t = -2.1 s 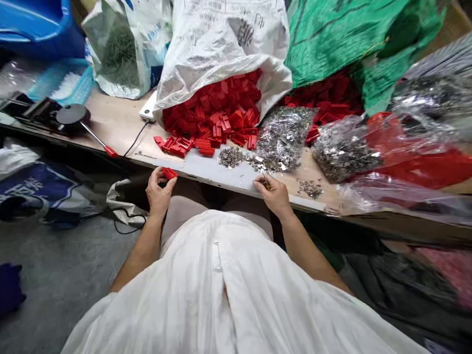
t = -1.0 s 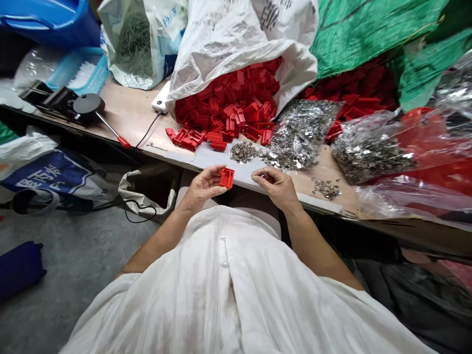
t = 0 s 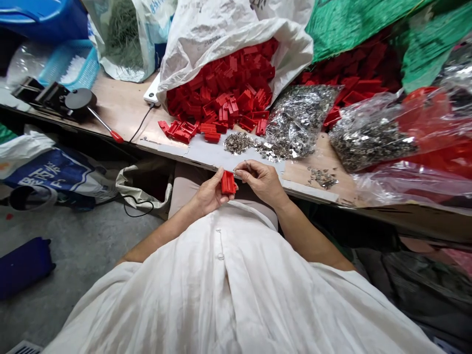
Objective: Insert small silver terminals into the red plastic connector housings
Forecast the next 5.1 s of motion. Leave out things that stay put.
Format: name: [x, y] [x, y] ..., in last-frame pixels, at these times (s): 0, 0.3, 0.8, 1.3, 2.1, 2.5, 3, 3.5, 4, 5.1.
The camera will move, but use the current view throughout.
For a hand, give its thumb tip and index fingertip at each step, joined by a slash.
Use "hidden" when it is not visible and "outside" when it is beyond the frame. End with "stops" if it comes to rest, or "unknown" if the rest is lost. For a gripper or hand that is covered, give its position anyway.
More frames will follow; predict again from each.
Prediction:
red plastic connector housing: [229, 183] [229, 185] [232, 186] [231, 188] [230, 196] [222, 179] [222, 182] [224, 185] [224, 184] [219, 176]
small screwdriver: [249, 170] [248, 174] [250, 177] [249, 174] [243, 180] [235, 177] [233, 178] [233, 180] [233, 181] [248, 152]
left hand: [222, 168]/[232, 179] [225, 170]/[233, 177] [229, 172]/[235, 179] [231, 176]/[237, 181] [242, 178]/[241, 178] [219, 166]/[226, 176] [219, 168]/[227, 178] [222, 171]/[226, 179] [219, 169]/[225, 176] [216, 165]/[223, 172]
right hand: [237, 173]/[236, 173] [235, 175]/[234, 175] [237, 178]/[235, 176] [238, 181]/[236, 180] [230, 187]/[232, 186] [236, 178]/[235, 184] [233, 182]/[233, 186] [232, 182]/[234, 188] [233, 182]/[234, 187] [243, 154]/[243, 153]

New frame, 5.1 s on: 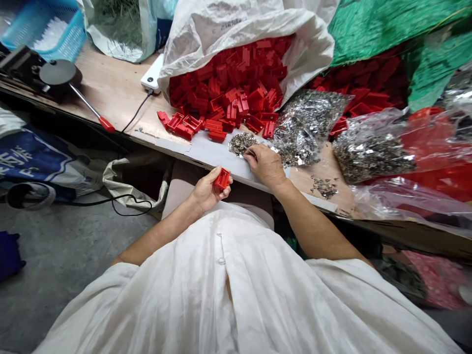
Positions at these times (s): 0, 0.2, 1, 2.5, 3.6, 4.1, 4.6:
red plastic connector housing: [222, 179] [226, 174] [243, 163] [243, 164] [252, 157] [253, 155] [245, 161]
small screwdriver: [252, 154] [262, 156] [261, 156] [257, 155] [256, 154] [258, 154] [254, 161]
left hand: [220, 166]/[227, 174] [221, 165]/[233, 166] [244, 168]/[244, 161] [243, 168]/[243, 162] [247, 163]/[254, 154] [246, 160]/[256, 153] [241, 164]/[249, 158]
right hand: [246, 156]/[247, 156] [252, 158]/[252, 157] [253, 161]/[250, 158] [250, 157]/[250, 159] [254, 149]/[251, 154] [256, 152]/[256, 157] [252, 159]/[250, 165]

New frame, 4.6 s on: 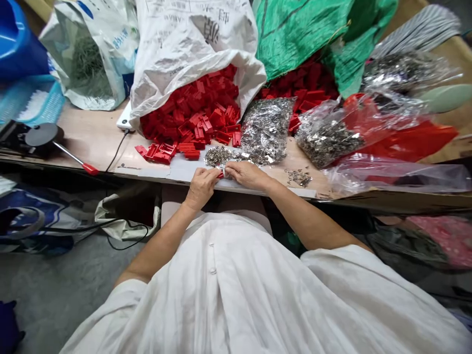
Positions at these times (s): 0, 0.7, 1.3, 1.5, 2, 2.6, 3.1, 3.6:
small screwdriver: [230, 172] [229, 171] [230, 174] [234, 172] [242, 166] [247, 169] stops
red plastic bag: [402, 136] [402, 136] [402, 136] [402, 136] [402, 136] [398, 131] [370, 118] [388, 134]
left hand: [218, 178]/[222, 172] [218, 179]/[218, 169] [218, 179]/[221, 171] [217, 178]/[223, 171] [215, 175]/[225, 167] [217, 172]/[226, 163] stops
right hand: [227, 171]/[228, 176] [227, 172]/[227, 174] [229, 175]/[230, 176] [231, 170]/[231, 172] [239, 166]/[240, 158] [417, 147]/[441, 137] [374, 145]/[369, 145] [417, 122]/[423, 117]

